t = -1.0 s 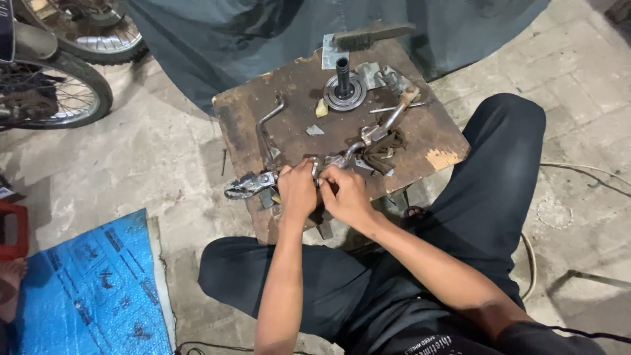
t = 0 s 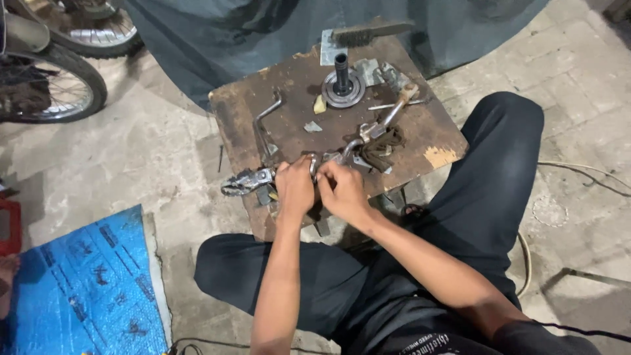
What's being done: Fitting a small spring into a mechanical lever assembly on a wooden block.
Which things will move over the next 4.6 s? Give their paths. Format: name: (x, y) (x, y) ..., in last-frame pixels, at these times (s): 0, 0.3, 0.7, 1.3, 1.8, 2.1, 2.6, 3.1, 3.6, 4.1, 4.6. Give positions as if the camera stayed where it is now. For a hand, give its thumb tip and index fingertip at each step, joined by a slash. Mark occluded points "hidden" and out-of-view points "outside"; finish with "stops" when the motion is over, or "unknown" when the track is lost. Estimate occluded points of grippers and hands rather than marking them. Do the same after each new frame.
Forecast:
right hand: (319, 177)/(319, 177) (319, 175)/(318, 176) (321, 171)/(320, 171) (321, 169)/(321, 161) (321, 175)/(318, 164) (327, 174)/(318, 162) (324, 174)/(320, 164) (325, 173)/(320, 165) (323, 172)/(320, 168) stops

